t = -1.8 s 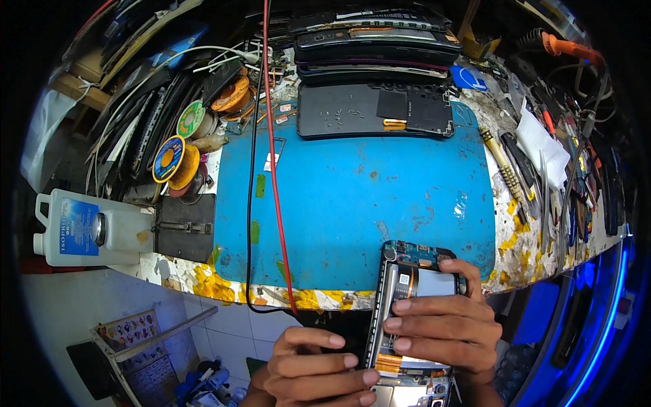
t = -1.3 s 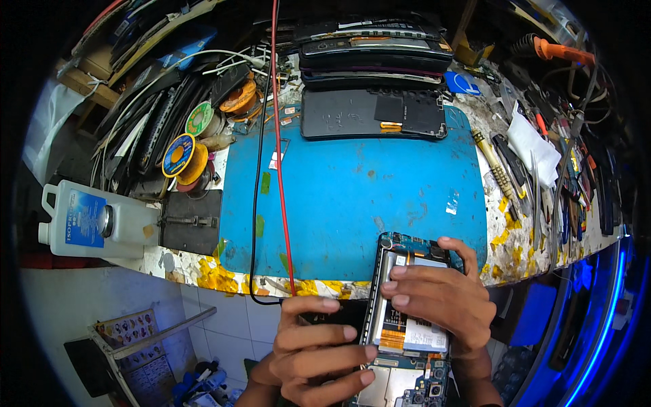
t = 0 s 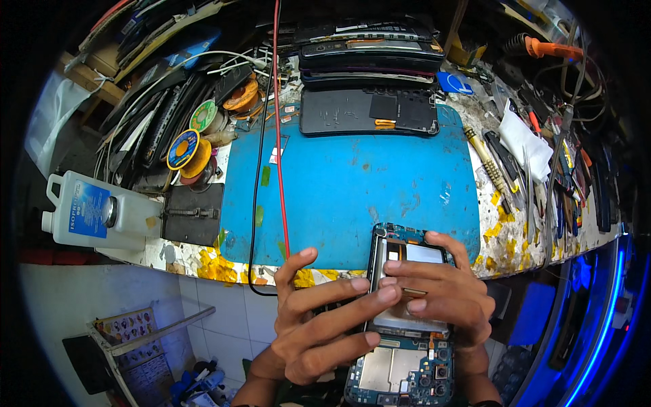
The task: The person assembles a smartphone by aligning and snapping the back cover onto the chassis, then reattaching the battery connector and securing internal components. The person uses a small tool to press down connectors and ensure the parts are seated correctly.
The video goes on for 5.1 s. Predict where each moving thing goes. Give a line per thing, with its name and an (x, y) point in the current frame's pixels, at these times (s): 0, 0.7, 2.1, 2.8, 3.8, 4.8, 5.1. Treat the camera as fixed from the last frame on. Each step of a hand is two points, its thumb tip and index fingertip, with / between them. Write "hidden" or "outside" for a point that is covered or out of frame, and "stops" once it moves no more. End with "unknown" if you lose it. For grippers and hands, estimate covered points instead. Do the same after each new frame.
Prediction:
left hand: (379, 338)/(372, 335) (371, 335)/(364, 337) (345, 370)/(339, 365) (351, 363)/(341, 375) (341, 363)/(335, 377) (359, 362)/(351, 357) (371, 348)/(370, 350)
right hand: (398, 322)/(394, 307) (389, 333)/(400, 298) (389, 335)/(384, 340) (383, 323)/(377, 327) (380, 325)/(377, 330) (404, 336)/(397, 327) (397, 337)/(391, 332)

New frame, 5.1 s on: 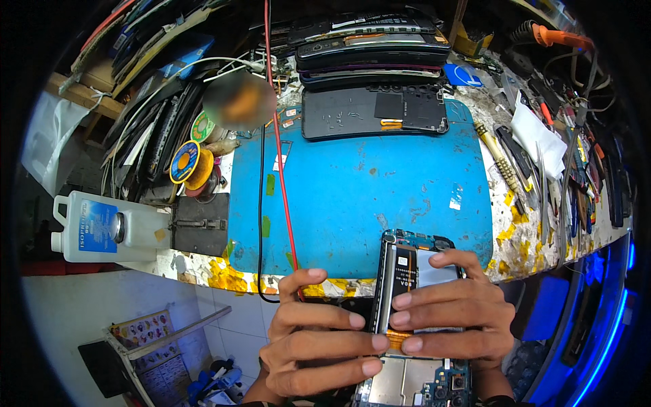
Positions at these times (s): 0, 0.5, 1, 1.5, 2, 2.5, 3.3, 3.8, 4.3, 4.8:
left hand: (379, 360)/(376, 364) (387, 355)/(381, 362) (387, 356)/(380, 363) (389, 372)/(382, 378) (369, 373)/(364, 375) (373, 377)/(368, 374) (369, 381)/(372, 372) (370, 379)/(368, 373) (375, 382)/(374, 376) (386, 384)/(377, 373)
right hand: (405, 348)/(398, 346) (404, 350)/(403, 346) (412, 346)/(405, 350) (413, 337)/(403, 331) (401, 336)/(397, 348) (401, 331)/(397, 347) (415, 335)/(412, 352) (405, 325)/(404, 342) (407, 334)/(404, 340) (413, 345)/(411, 346)

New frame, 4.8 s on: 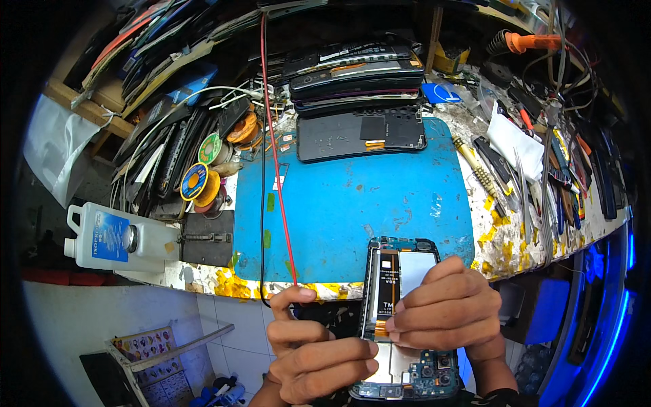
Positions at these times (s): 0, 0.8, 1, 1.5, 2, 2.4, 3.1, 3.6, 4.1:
left hand: (374, 373)/(366, 363) (371, 376)/(363, 363) (369, 375)/(361, 360) (361, 388)/(353, 366) (359, 386)/(350, 367) (358, 382)/(348, 367) (361, 389)/(348, 365) (367, 362)/(357, 363) (371, 352)/(359, 359)
right hand: (398, 338)/(396, 337) (398, 338)/(396, 335) (395, 335)/(381, 324) (432, 343)/(423, 329) (427, 341)/(417, 333) (416, 335)/(413, 336) (413, 333)/(412, 338) (415, 328)/(410, 331) (406, 328)/(401, 319)

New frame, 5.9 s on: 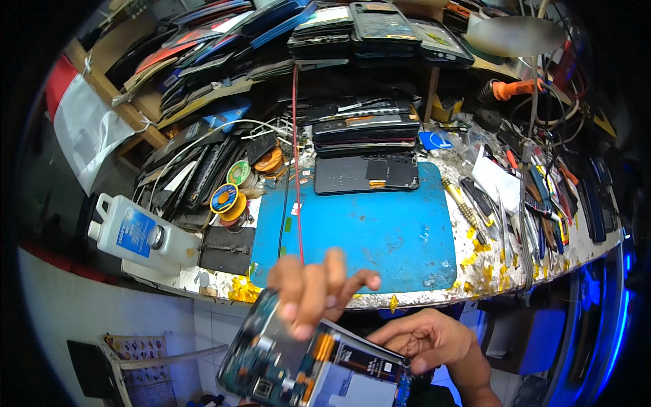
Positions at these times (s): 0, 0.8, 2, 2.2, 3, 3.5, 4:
open smartphone chassis: (315, 364) (401, 316) (397, 327) (398, 327) (393, 326) (395, 319) (345, 293)
left hand: (285, 333)/(278, 311) (390, 345)/(395, 310) (381, 360)/(378, 325) (382, 359)/(379, 324) (380, 357)/(384, 317) (382, 350)/(387, 310) (354, 328)/(347, 283)
right hand: (418, 364)/(363, 328) (432, 314)/(457, 253) (420, 317)/(446, 243) (411, 320)/(443, 246) (415, 319)/(447, 242) (416, 309)/(450, 230) (384, 350)/(382, 317)

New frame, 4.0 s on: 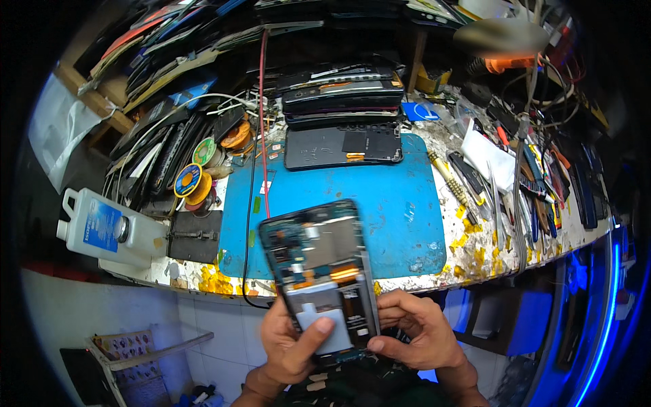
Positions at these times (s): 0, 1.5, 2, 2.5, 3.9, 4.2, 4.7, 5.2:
open smartphone chassis: (321, 282) (367, 244) (352, 232) (349, 228) (353, 220) (352, 220) (353, 212) (340, 222)
left hand: (333, 323)/(323, 271) (317, 277)/(297, 259) (339, 299)/(331, 275) (324, 284)/(324, 271) (332, 278)/(329, 261) (343, 285)/(316, 236) (394, 277)/(317, 203) (359, 289)/(291, 226)
right hand: (368, 344)/(364, 307) (395, 277)/(393, 259) (371, 257)/(366, 246) (373, 280)/(392, 223) (387, 286)/(400, 255) (356, 331)/(353, 323) (344, 335)/(345, 327) (350, 327)/(352, 318)

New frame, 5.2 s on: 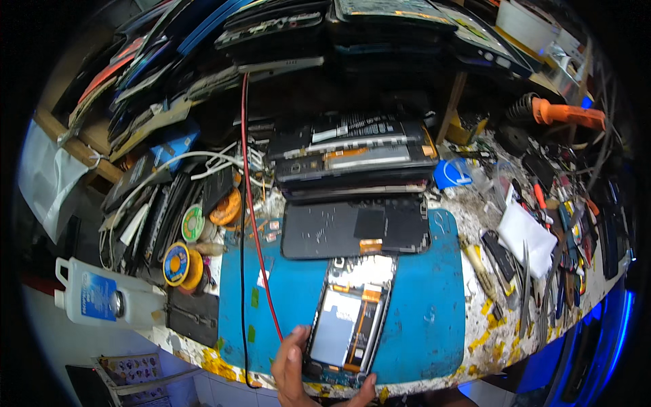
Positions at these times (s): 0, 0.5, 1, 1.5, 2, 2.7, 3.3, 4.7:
open smartphone chassis: (350, 318) (340, 328) stops
black motherboard cover with antenna pad: (392, 226) (392, 226) (392, 226) (390, 226) (405, 206) (411, 194) (394, 230) (394, 230)
small black loudspeaker module: (499, 256) (499, 256) hidden hidden hidden hidden (499, 259) outside
left hand: (367, 379)/(292, 341) (372, 368)/(277, 346) (365, 395)/(273, 343) (330, 381)/(251, 331) (317, 381)/(247, 340) (294, 363)/(255, 338) (281, 357)/(257, 338) outside/(422, 392)
right hand: (360, 370)/(362, 359) outside/(376, 394) (455, 295)/(461, 259) (422, 258)/(419, 226) (446, 220)/(443, 198) (472, 202)/(464, 179) (499, 267)/(504, 246) outside

